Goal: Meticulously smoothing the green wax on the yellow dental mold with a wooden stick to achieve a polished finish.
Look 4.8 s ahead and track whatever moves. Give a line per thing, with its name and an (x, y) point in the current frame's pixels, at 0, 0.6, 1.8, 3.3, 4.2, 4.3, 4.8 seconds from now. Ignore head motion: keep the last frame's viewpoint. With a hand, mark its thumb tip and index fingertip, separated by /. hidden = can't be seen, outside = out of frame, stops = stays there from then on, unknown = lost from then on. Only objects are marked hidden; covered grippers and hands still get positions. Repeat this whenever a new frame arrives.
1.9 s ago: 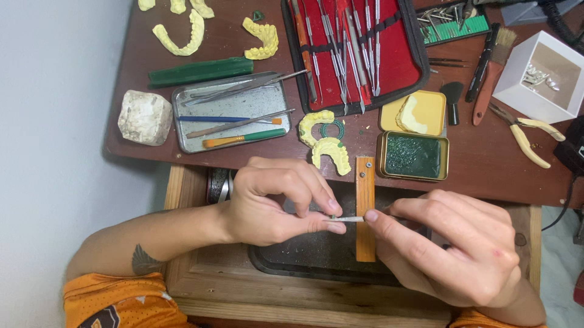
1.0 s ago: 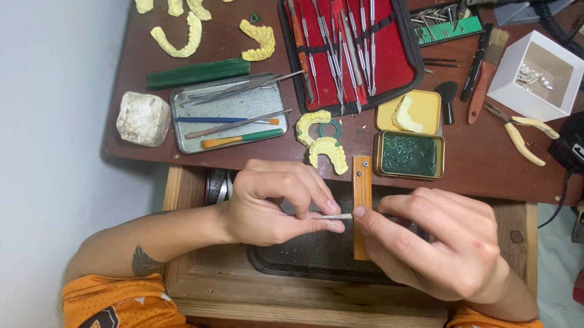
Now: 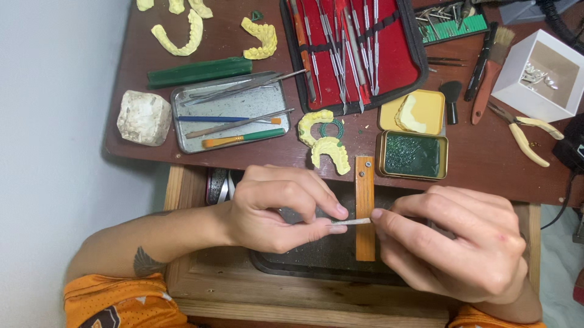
thin tapered smoothing stick: (359, 221) (360, 222) (365, 228) (354, 225) (379, 222) (374, 222) (358, 227)
right hand: (382, 225)/(381, 218) (381, 223)/(383, 217) (381, 223)/(393, 229) (374, 234)/(376, 222) (399, 208)/(405, 217) (392, 211)/(400, 218) (376, 228)/(381, 223)

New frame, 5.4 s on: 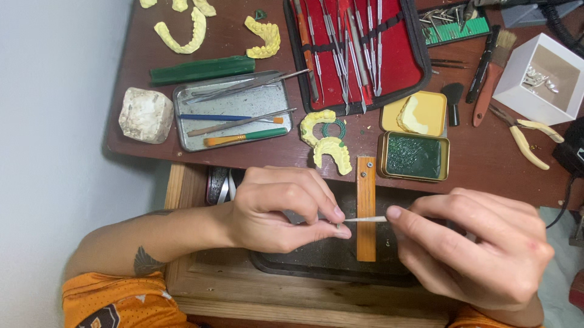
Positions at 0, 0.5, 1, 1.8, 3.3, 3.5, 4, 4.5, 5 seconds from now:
thin tapered smoothing stick: (374, 219) (358, 224) (356, 224) (353, 224) (378, 219) (379, 217) (364, 223) (361, 223) (355, 221)
left hand: (348, 237)/(319, 227) (348, 232)/(321, 225) (349, 233)/(322, 225) (348, 236)/(320, 227) (347, 235)/(337, 219) (347, 230)/(336, 217) (345, 235)/(334, 222) (347, 234)/(327, 223) (347, 232)/(324, 224)
right hand: (395, 216)/(397, 216) (381, 228)/(379, 219) (381, 232)/(379, 219) (377, 237)/(375, 220) (399, 210)/(401, 215) (396, 207)/(401, 214) (386, 220)/(382, 216) (381, 222)/(381, 217) (378, 225)/(376, 216)

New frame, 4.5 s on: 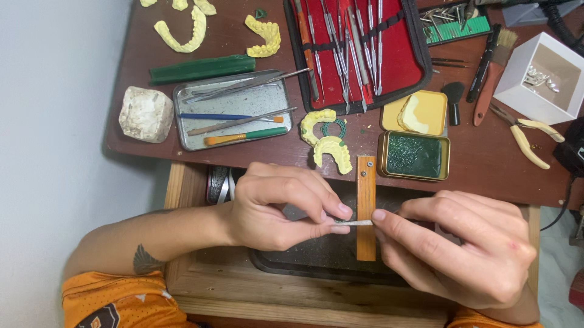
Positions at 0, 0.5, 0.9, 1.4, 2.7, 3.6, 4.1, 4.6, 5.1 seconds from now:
thin tapered smoothing stick: (360, 222) (354, 221) (369, 220) (353, 221) (360, 221) (358, 217) (381, 213) (362, 226) (350, 220)
right hand: (381, 221)/(380, 216) (377, 225)/(376, 216) (389, 216)/(389, 212) (370, 220)/(371, 213) (382, 220)/(378, 213) (377, 211)/(378, 211) (395, 204)/(403, 208) (378, 222)/(379, 215) (368, 221)/(370, 216)

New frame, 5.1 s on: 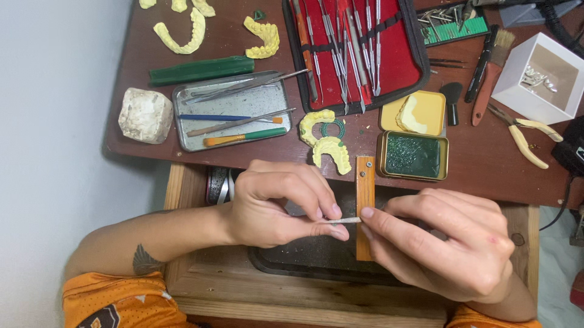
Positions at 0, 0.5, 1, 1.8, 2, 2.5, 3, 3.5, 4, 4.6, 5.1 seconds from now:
thin tapered smoothing stick: (349, 220) (345, 220) (366, 219) (344, 215) (361, 217) (349, 220) (348, 218) (350, 219) (364, 217) (348, 215) (352, 214)
left hand: (343, 240)/(319, 221) (344, 242)/(318, 222) (345, 236)/(318, 214) (346, 232)/(319, 212) (342, 237)/(314, 209) (340, 241)/(316, 216) (341, 241)/(317, 218) (341, 241)/(316, 217) (339, 234)/(312, 204) (349, 229)/(325, 209) (351, 223)/(330, 207)
right hand: (367, 220)/(369, 215) (360, 224)/(364, 213) (381, 212)/(385, 212) (360, 216)/(366, 209) (374, 214)/(379, 211) (363, 219)/(369, 215) (361, 218)/(368, 213) (361, 218)/(368, 214) (374, 208)/(383, 212) (359, 215)/(369, 211) (365, 216)/(374, 210)

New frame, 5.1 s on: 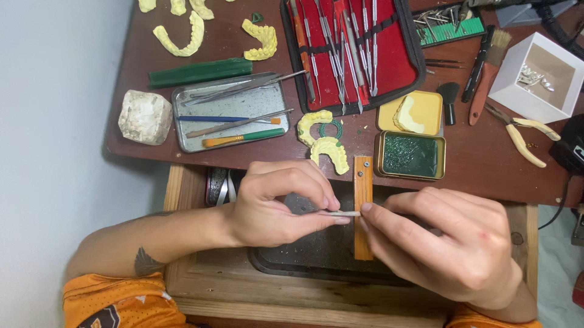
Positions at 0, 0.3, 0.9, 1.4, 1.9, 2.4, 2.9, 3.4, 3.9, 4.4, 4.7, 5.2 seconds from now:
thin tapered smoothing stick: (349, 213) (345, 211) (369, 211) (344, 208) (349, 211) (379, 207) (376, 210) (358, 213) (358, 216) (373, 214) (370, 220) (362, 216)
left hand: (348, 222)/(327, 206) (347, 222)/(324, 206) (342, 227)/(316, 200) (346, 218)/(326, 199) (346, 221)/(326, 199) (338, 226)/(320, 200) (339, 220)/(332, 206) (341, 221)/(328, 190) (338, 222)/(325, 184) (339, 225)/(324, 191) stops
right hand: (361, 215)/(370, 209) (363, 213)/(371, 207) (386, 212)/(393, 212) (368, 215)/(372, 210) (371, 215)/(377, 212) (400, 203)/(405, 203) (397, 205)/(402, 209) (378, 210)/(383, 211) (376, 215)/(384, 216) (395, 206)/(398, 211) (389, 212)/(397, 216) (380, 212)/(388, 212)

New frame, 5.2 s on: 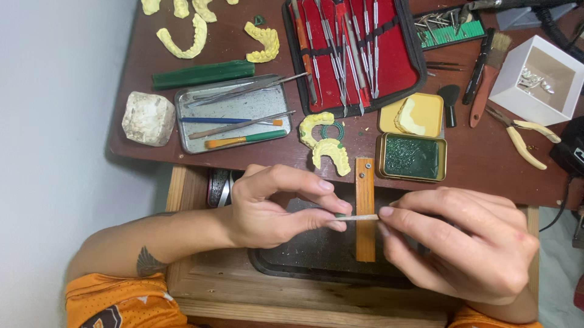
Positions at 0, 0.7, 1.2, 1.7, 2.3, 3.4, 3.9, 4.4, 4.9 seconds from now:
small green wax piece: (340, 216) (340, 210) (341, 206) (340, 207) (338, 205) (335, 204) (337, 208) stops
thin tapered smoothing stick: (363, 217) (363, 208) (361, 210) (361, 205) (366, 203) (364, 209) stops
left hand: (340, 225)/(326, 189) (339, 219)/(329, 180) (335, 216)/(329, 176) (338, 217)/(330, 174) (339, 217)/(336, 191) (337, 217)/(309, 197) (337, 219)/(315, 201) stops

